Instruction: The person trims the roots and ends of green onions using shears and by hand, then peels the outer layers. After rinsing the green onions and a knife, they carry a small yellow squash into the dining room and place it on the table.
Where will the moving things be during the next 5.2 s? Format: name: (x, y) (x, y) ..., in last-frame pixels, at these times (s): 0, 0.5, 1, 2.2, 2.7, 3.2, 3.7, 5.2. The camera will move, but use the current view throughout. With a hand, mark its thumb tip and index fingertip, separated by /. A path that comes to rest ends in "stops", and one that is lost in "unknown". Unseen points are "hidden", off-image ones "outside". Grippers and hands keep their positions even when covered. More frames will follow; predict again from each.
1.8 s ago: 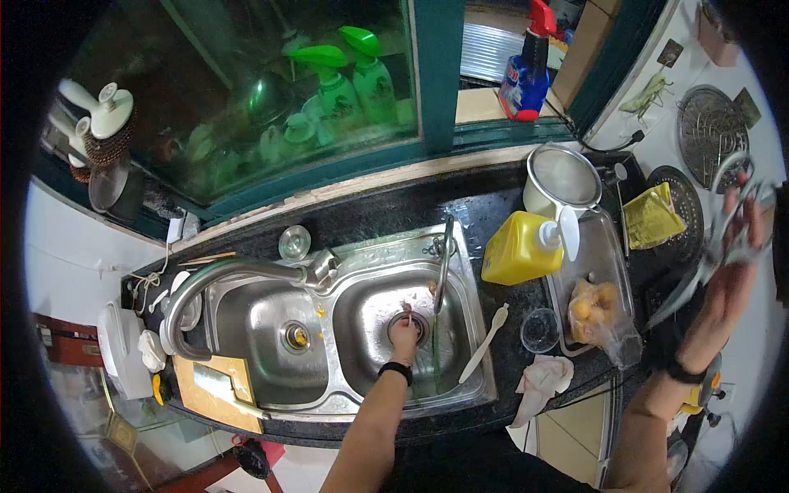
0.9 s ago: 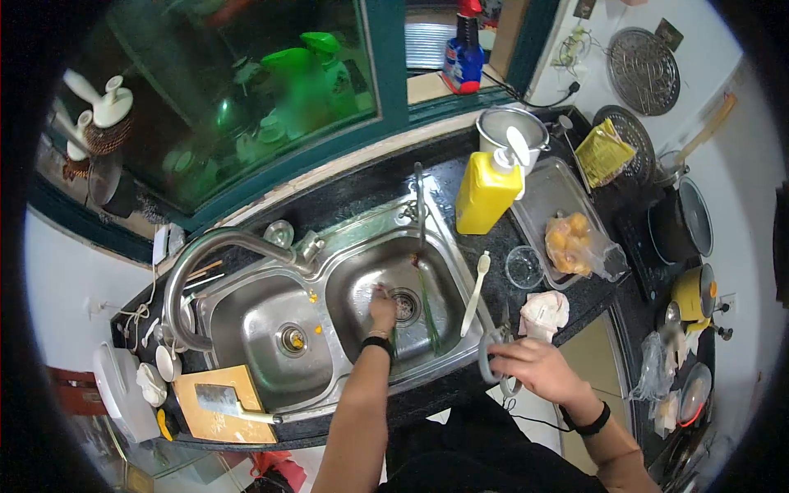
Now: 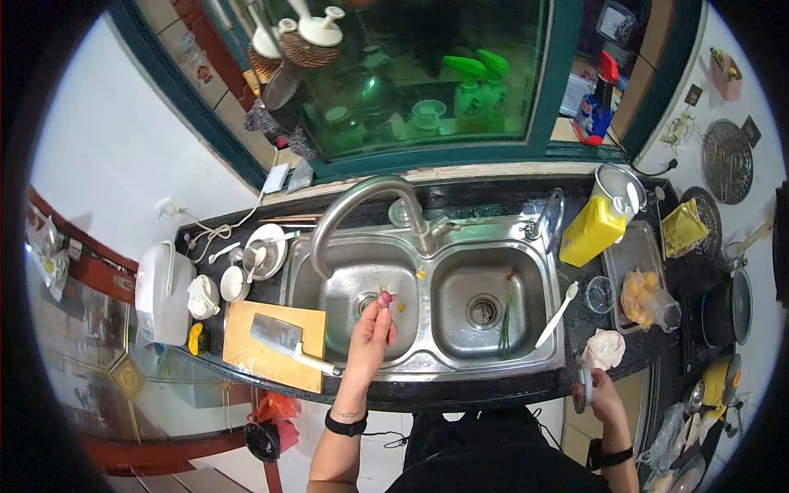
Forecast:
grey-handled kitchen shears: (582, 380) (399, 341) (382, 343) (390, 339) (420, 327) (416, 320) (439, 314) (464, 200)
green onion with a pink bulb: (381, 316) (325, 359) (352, 376) (359, 376) (353, 368) (351, 362) (354, 351) (348, 309)
left hand: (387, 310)/(398, 305) (334, 318)/(337, 312) (337, 317)/(349, 318) (349, 321)/(360, 321) (329, 320)/(340, 320) (326, 319)/(335, 317) (335, 304)/(343, 298) (341, 285)/(344, 283)
right hand: (573, 389)/(584, 373) (408, 371)/(422, 349) (389, 375)/(409, 350) (392, 364)/(417, 350) (419, 349)/(442, 340) (419, 333)/(435, 328) (440, 325)/(456, 321) (463, 222)/(469, 218)

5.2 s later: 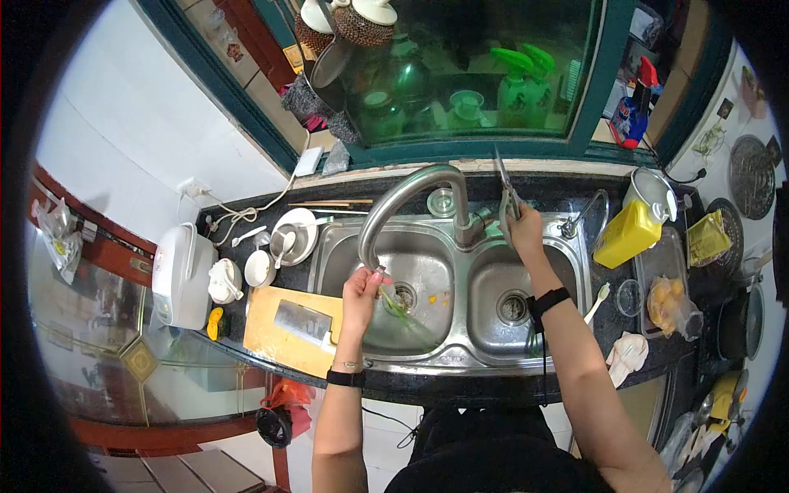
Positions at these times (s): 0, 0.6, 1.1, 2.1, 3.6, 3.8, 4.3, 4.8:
grey-handled kitchen shears: (508, 195) (581, 305) (622, 339) (615, 346) (617, 350) (542, 328) (467, 317) (466, 320)
green onion with a pink bulb: (394, 302) (421, 298) (383, 303) (279, 336) stops
green onion with a pink bulb: (531, 330) (531, 330) (531, 330) (506, 328) (422, 339) (416, 344) (391, 354) (385, 356)
left hand: (379, 275)/(382, 272) (386, 277)/(393, 269) (343, 279)/(341, 270) (305, 338)/(300, 327) (437, 291)/(437, 274) (439, 301)/(442, 282) (421, 311)/(425, 300) (420, 317)/(426, 320)
right hand: (505, 217)/(510, 213) (581, 327)/(589, 317) (613, 361)/(626, 356) (496, 311)/(499, 316) (618, 365)/(626, 358) (539, 363)/(552, 326) (477, 358)/(486, 325) (473, 350)/(493, 329)

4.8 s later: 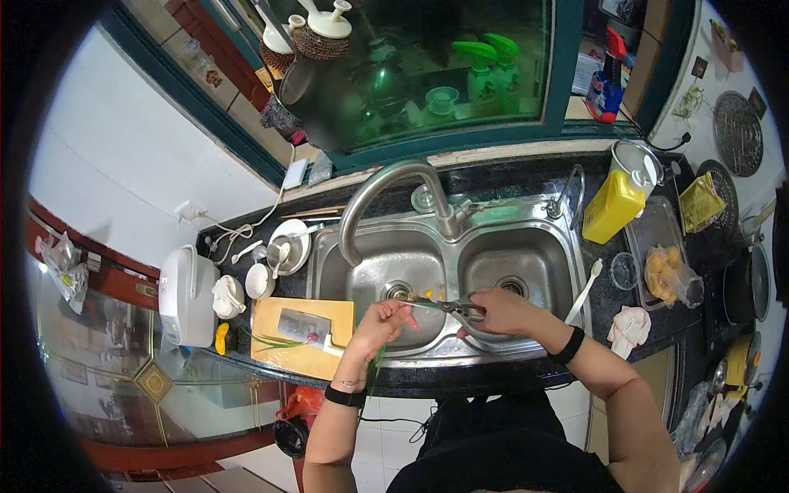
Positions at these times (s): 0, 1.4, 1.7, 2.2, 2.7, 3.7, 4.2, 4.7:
grey-handled kitchen shears: (454, 308) (616, 314) stops
green onion with a pink bulb: (378, 350) (427, 307) (411, 323) (394, 332) (388, 348) (386, 346) stops
left hand: (409, 309)/(415, 311) (396, 284)/(382, 259) (388, 295)/(369, 266) (382, 308)/(361, 274) (371, 310)/(370, 289) (373, 296)/(382, 288) stops
right hand: (463, 336)/(483, 314) (585, 306)/(586, 296) (389, 289)/(387, 281) (378, 291)/(377, 290) (391, 257)/(391, 254) (387, 289)/(389, 283) (384, 292)/(377, 284) (383, 285)/(384, 280)

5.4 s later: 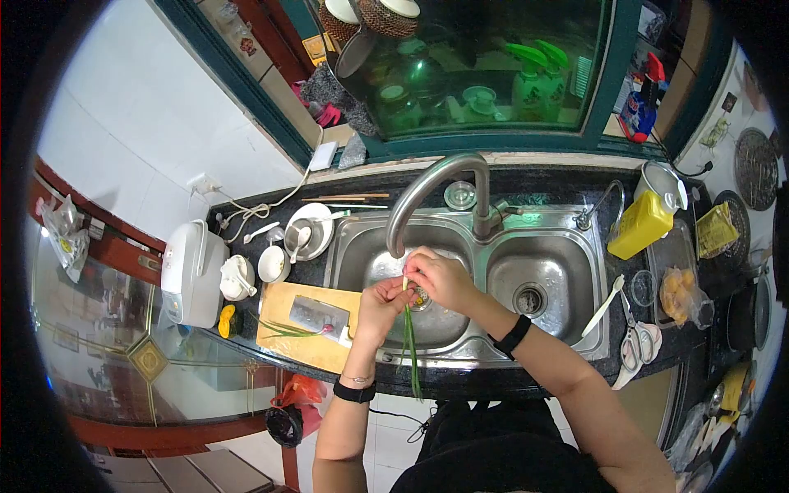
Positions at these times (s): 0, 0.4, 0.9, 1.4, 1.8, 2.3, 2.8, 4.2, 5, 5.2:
green onion with a pink bulb: (409, 330) (397, 328) (405, 327) (413, 335) (412, 335) (423, 336) (420, 337) (417, 351) (386, 358) (378, 351)
left hand: (413, 291)/(415, 280) (401, 294)/(403, 283) (409, 290)/(406, 275) (405, 293)/(411, 283) (400, 291)/(404, 280) (410, 292)/(406, 273) (403, 287)/(408, 281) (408, 292)/(402, 282) (394, 310)/(401, 311) (389, 307)/(393, 301)
right hand: (412, 275)/(414, 271) (430, 262)/(430, 257) (413, 274)/(409, 275) (423, 271)/(422, 269) (410, 280)/(407, 278) (414, 278)/(410, 281) (411, 284)/(413, 281) (410, 284)/(411, 279) (430, 262)/(425, 252) (436, 287)/(436, 287)

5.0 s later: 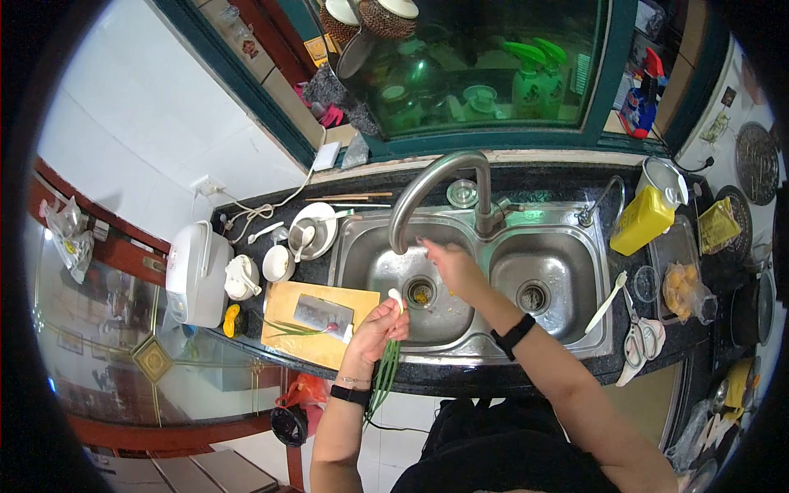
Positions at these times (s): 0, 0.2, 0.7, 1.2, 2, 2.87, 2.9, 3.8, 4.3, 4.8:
green onion with a pink bulb: (390, 355) (382, 347) (355, 318) (349, 302) (389, 278) (402, 273) (407, 273) (405, 268) (391, 267) (399, 262)
left hand: (397, 307)/(404, 308) (392, 304)/(397, 298) (299, 298)/(302, 294) (297, 293)/(302, 292) (351, 264)/(354, 272) (355, 250)/(358, 259) (361, 248)/(364, 258) (373, 245)/(363, 252) (360, 244)/(352, 251) (370, 240)/(363, 244)
right hand: (433, 259)/(428, 249) (439, 284)/(439, 284) (433, 289)/(425, 280) (478, 244)/(477, 238) (417, 287)/(419, 286) (523, 210)/(529, 198) (523, 203)/(527, 192) (464, 234)/(467, 224) (415, 283)/(410, 284) (413, 279)/(418, 283)

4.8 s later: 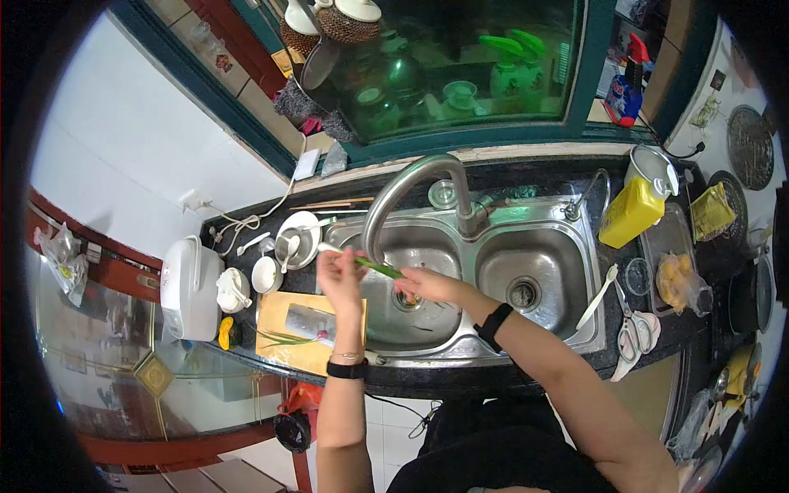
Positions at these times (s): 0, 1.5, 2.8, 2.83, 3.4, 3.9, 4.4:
green onion with a pink bulb: (291, 340) (291, 340) (303, 299) (305, 300) (326, 289) (344, 285) (342, 272)
green onion with a pink bulb: (382, 269) (356, 328) (306, 340) stops
left hand: (349, 250)/(342, 254) (317, 320)/(322, 320) (335, 321)/(343, 315) (338, 318)/(347, 313) (375, 299)/(380, 295) (379, 302)/(381, 301) (380, 305)/(382, 303)
right hand: (396, 285)/(402, 288) (432, 294)/(424, 279) (356, 317)/(355, 324) (358, 318)/(357, 324) (398, 316)/(394, 309) (402, 320)/(400, 314) (400, 326)/(399, 322)

